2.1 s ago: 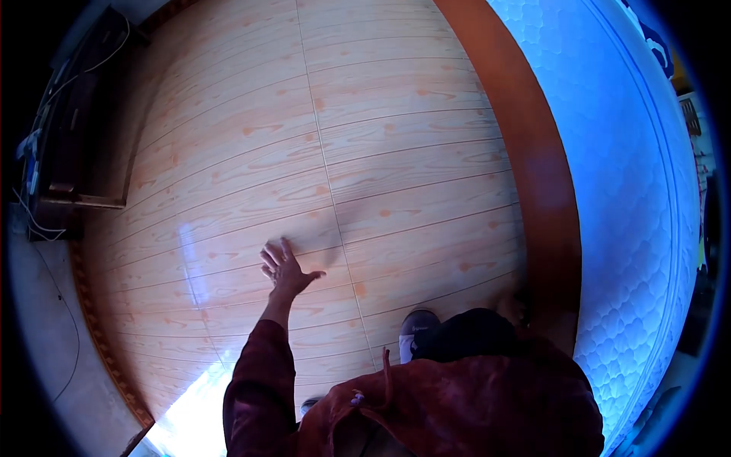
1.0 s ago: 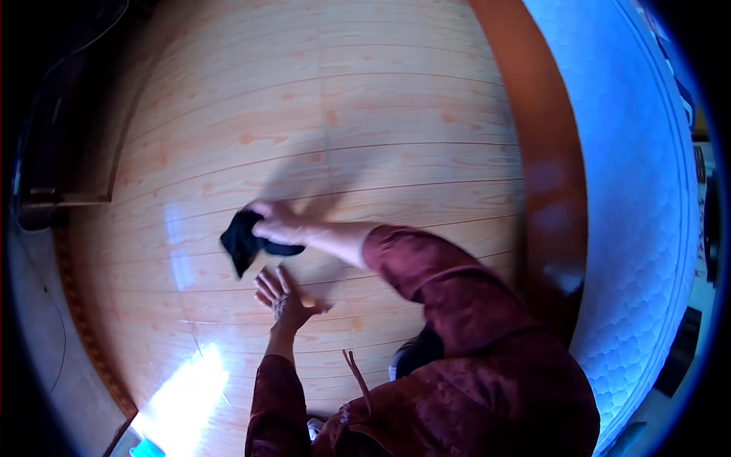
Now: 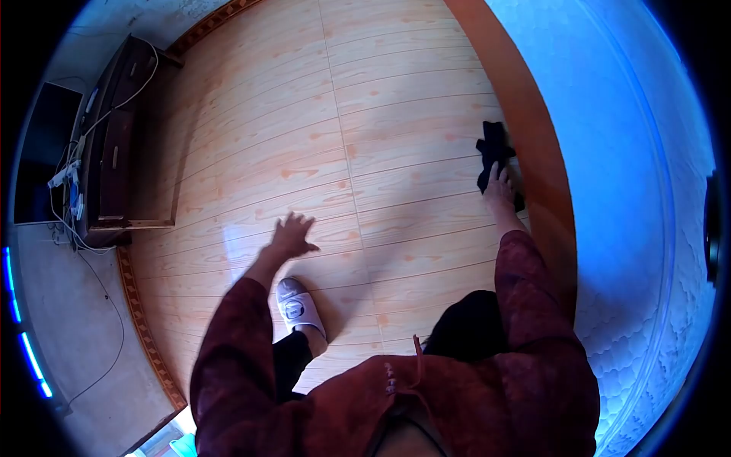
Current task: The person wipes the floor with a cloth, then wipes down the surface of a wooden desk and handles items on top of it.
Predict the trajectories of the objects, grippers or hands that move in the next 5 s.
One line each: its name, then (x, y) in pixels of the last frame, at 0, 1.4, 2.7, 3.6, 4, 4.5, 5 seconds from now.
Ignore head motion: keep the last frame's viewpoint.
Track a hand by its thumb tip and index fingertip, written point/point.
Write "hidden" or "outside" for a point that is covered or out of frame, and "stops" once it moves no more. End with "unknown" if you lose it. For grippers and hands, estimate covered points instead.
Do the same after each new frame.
black cloth: (496, 154) (490, 186) (365, 11) (462, 58) (380, 44) (264, 114) (448, 72)
left hand: (317, 255)/(312, 220) (257, 185)/(265, 162) (271, 189)/(265, 159) stops
right hand: (491, 188)/(499, 162) (503, 190)/(518, 189) (363, 28)/(362, 21) (461, 65)/(473, 59) (381, 67)/(378, 57) (274, 104)/(269, 109) (454, 86)/(461, 77)

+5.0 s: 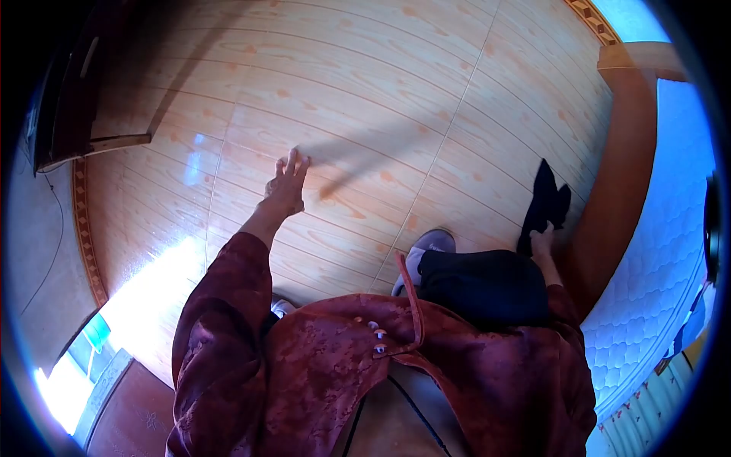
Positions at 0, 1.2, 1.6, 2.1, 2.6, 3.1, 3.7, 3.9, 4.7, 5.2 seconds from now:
black cloth: (545, 206) (410, 207) (347, 140) (194, 256) (377, 248) (217, 240) (230, 135) (403, 184) (176, 220) (362, 116)
left hand: (294, 202)/(307, 158) (403, 249)/(415, 222) (340, 183)/(337, 154) (181, 251)/(183, 251) (363, 281)/(371, 267) (222, 267)/(212, 257) (256, 172)/(241, 156) (392, 226)/(403, 213) (188, 224)/(184, 227) (365, 156)/(341, 109)
right hand: (536, 227)/(547, 218) (478, 183)/(470, 177) (463, 194)/(460, 189) (460, 198)/(459, 195) (462, 194)/(461, 192) (463, 190)/(464, 191) (462, 192)/(463, 191) (463, 193)/(464, 192) (462, 193)/(463, 193) (389, 135)/(392, 111)

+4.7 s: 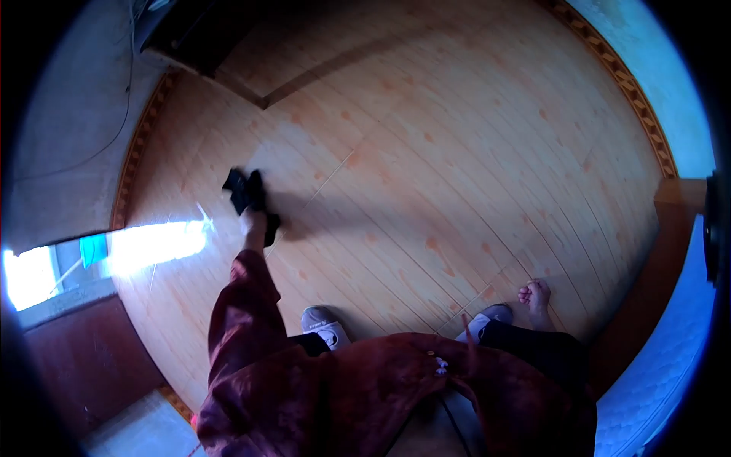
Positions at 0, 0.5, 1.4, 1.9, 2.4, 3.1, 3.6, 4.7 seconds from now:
black cloth: (250, 198) (519, 199) (556, 140) (567, 121) (598, 172) (629, 239) (552, 138) (635, 242)
left hand: (261, 208)/(254, 209) (513, 232)/(501, 186) (493, 225)/(477, 164) (489, 226)/(474, 165) (488, 226)/(479, 166) (525, 245)/(538, 200) (523, 242)/(537, 202) (517, 240)/(540, 201)
right hand: (530, 281)/(530, 282) (528, 222)/(527, 201) (610, 298)/(608, 306) (555, 137)/(557, 122) (599, 185)/(606, 169) (611, 239)/(620, 236) (552, 157)/(550, 149) (626, 242)/(634, 236)

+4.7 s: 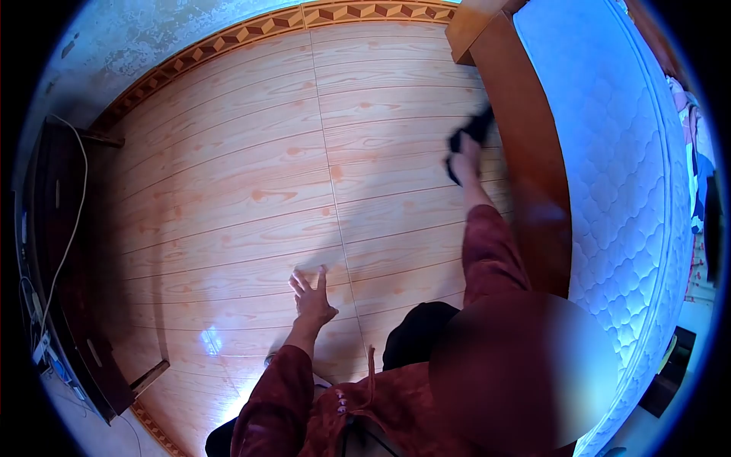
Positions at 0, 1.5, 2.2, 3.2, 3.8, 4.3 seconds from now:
black cloth: (469, 138) hidden (328, 29) (419, 42) (152, 121) (155, 282)
left hand: (337, 314)/(321, 267) (244, 275)/(234, 230) (247, 268)/(236, 230) (247, 261)/(226, 231) (237, 243)/(199, 254) (235, 244)/(201, 254)
right hand: (460, 153)/(464, 134) (454, 292)/(457, 292) (312, 47)/(318, 34) (407, 43)/(425, 43) (160, 139)/(155, 133) (151, 273)/(147, 277)

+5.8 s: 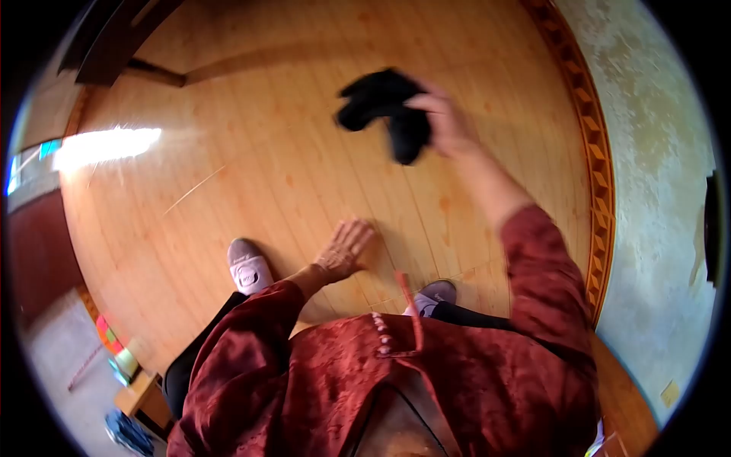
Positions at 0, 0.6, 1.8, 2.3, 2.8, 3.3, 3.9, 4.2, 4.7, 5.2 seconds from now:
black cloth: (387, 107) (541, 250) (408, 184) (405, 211) (186, 160) (424, 172) (177, 138) (184, 111) (475, 143) (221, 38)
left hand: (366, 270)/(369, 230) (366, 291)/(382, 247) (369, 225)/(353, 192) (384, 235)/(401, 220) (180, 158)/(167, 152) (414, 208)/(426, 194) (180, 156)/(170, 146) (179, 98)/(172, 91) (460, 169)/(480, 161) (229, 55)/(222, 45)
right hand: (415, 104)/(393, 78) (531, 248)/(547, 242) (406, 209)/(416, 189) (453, 178)/(463, 156) (442, 177)/(461, 156) (446, 178)/(463, 157) (442, 178)/(459, 153) (443, 179)/(462, 155) (439, 177)/(462, 164) (439, 170)/(463, 154)

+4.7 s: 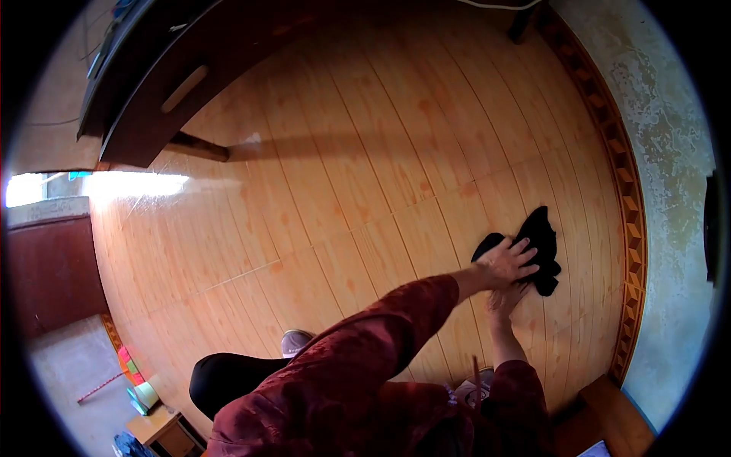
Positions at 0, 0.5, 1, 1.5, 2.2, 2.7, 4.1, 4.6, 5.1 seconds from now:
black cloth: (531, 250) (268, 114) (262, 199) (433, 255) (562, 309) (579, 216) hidden hidden hidden
left hand: (516, 277)/(535, 268) (279, 136)/(270, 123) (262, 190)/(257, 184) (338, 241)/(341, 196) (273, 238)/(271, 191) (285, 230)/(275, 191) (105, 64)/(90, 69) (106, 63)/(90, 69) (107, 75)/(91, 66)
right hand: (493, 276)/(515, 263) (495, 274)/(518, 259) (492, 271)/(517, 256) (451, 241)/(441, 226) (569, 317)/(566, 318) (555, 192)/(559, 199) (457, 28)/(464, 30) (421, 28)/(428, 29) (417, 34)/(423, 34)

